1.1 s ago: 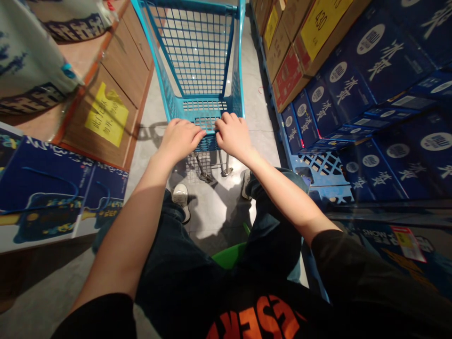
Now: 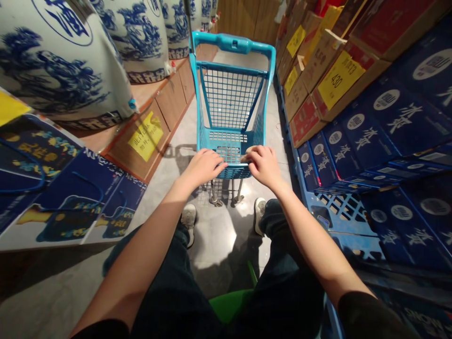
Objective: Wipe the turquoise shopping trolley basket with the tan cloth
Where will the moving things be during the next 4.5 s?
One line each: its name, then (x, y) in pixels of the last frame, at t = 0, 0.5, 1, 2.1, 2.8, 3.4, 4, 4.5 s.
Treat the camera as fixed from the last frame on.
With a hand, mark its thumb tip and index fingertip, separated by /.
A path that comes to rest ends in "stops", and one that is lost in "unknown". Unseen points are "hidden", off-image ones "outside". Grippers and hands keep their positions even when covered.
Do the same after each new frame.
tan cloth: (248, 154) (244, 155) (249, 154) (245, 156) (247, 151) (250, 143) (247, 155) (246, 155)
left hand: (226, 165)/(221, 170) (228, 164)/(227, 169) (235, 168)/(231, 169) (232, 168)/(228, 169) stops
right hand: (251, 164)/(243, 163) (247, 166)/(238, 162) (251, 166)/(241, 161) (250, 168)/(239, 165) (252, 162)/(239, 160) (256, 158)/(242, 154) (251, 164)/(241, 164) (249, 168)/(239, 164)

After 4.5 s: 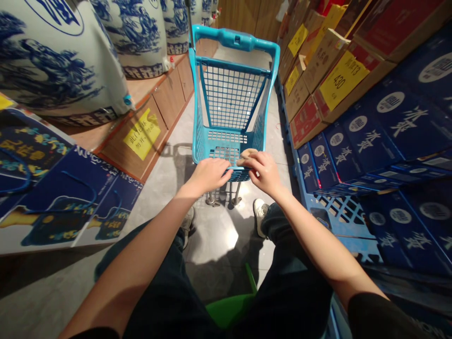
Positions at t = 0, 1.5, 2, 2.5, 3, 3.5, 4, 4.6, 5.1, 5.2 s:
turquoise shopping trolley: (230, 115) (232, 115) (231, 114) (231, 115) (231, 115) (226, 120) (240, 124) (258, 126) (265, 128) (266, 128)
tan cloth: (246, 155) (248, 155) (246, 158) (244, 159) (249, 146) (226, 166) (224, 155) (246, 146) (240, 143) (253, 139)
left hand: (229, 169)/(227, 170) (232, 169)/(227, 170) (230, 169)/(226, 170) (229, 170)/(226, 171) (230, 170)/(228, 170) (211, 165)/(207, 172) (202, 155)/(201, 163) (235, 175)/(228, 176) (226, 160)/(224, 165) (225, 160)/(224, 165)
right hand: (250, 169)/(239, 165) (255, 165)/(243, 165) (252, 166)/(244, 169) (252, 169)/(241, 172) (257, 157)/(245, 157) (230, 178)/(219, 175) (231, 172)/(215, 166) (251, 161)/(238, 153) (246, 164)/(233, 151) (255, 157)/(246, 146)

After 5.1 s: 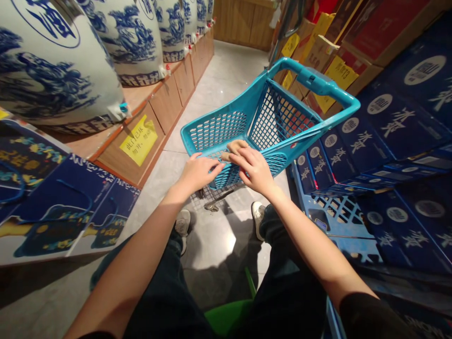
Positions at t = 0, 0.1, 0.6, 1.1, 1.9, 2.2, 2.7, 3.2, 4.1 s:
tan cloth: (235, 148) (248, 143) (241, 150) (245, 147) (242, 149) (259, 143) (263, 141) (265, 141) (253, 145)
right hand: (241, 168)/(228, 155) (250, 161)/(240, 150) (248, 163)/(236, 154) (248, 165)/(234, 154) (240, 166)/(231, 159) (252, 157)/(246, 153) (257, 153)/(251, 152) (261, 152)/(255, 151) (253, 160)/(243, 149)

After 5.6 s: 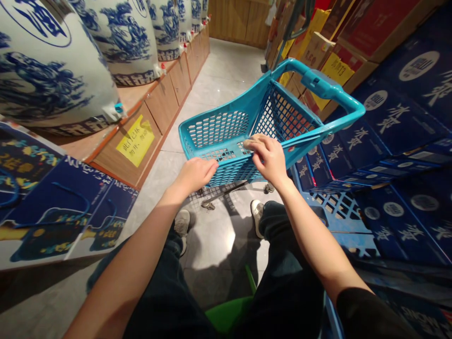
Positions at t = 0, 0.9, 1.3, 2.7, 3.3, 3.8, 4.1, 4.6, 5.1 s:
tan cloth: (253, 141) (237, 146) (241, 146) (260, 141) (248, 145) (244, 145) (266, 137) (261, 140) (257, 141)
right hand: (254, 153)/(245, 146) (241, 164)/(230, 155) (241, 164)/(231, 156) (257, 155)/(249, 151) (249, 161)/(240, 154) (243, 166)/(234, 156) (264, 150)/(258, 142) (260, 152)/(252, 146) (257, 154)/(249, 147)

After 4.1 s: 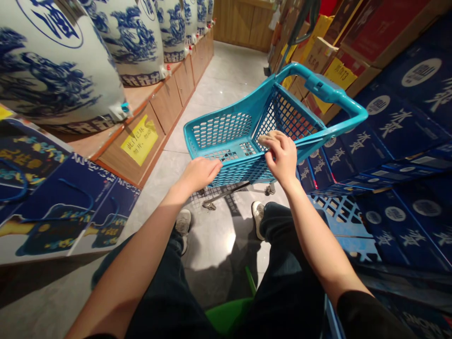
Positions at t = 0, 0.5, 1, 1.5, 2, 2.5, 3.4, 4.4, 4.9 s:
tan cloth: (268, 138) (264, 141) (260, 142) (254, 144) (256, 143) (253, 144) (236, 149) stops
right hand: (267, 151)/(260, 143) (262, 153)/(255, 147) (260, 155)/(251, 148) (255, 157)/(246, 149) (258, 156)/(249, 148) (254, 157)/(245, 149) (236, 171)/(226, 160) stops

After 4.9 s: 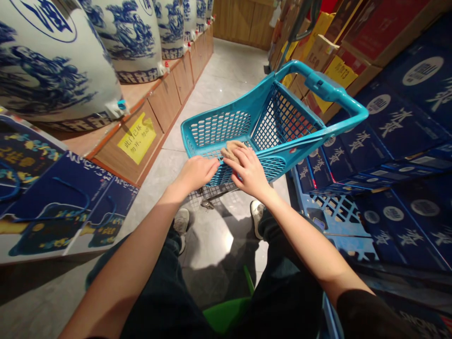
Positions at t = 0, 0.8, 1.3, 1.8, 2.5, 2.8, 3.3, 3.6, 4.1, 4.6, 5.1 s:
tan cloth: (232, 149) (247, 146) (246, 146) (248, 145) (235, 148) (256, 144) (244, 148) (237, 152) (240, 150) (243, 149) (238, 151)
right hand: (234, 171)/(222, 160) (242, 165)/(234, 154) (243, 162)/(235, 152) (245, 162)/(236, 151) (235, 167)/(226, 156) (257, 154)/(251, 147) (248, 156)/(241, 148) (244, 161)/(235, 152) (244, 159)/(236, 151) (248, 155)/(241, 149) (244, 159)/(235, 150)

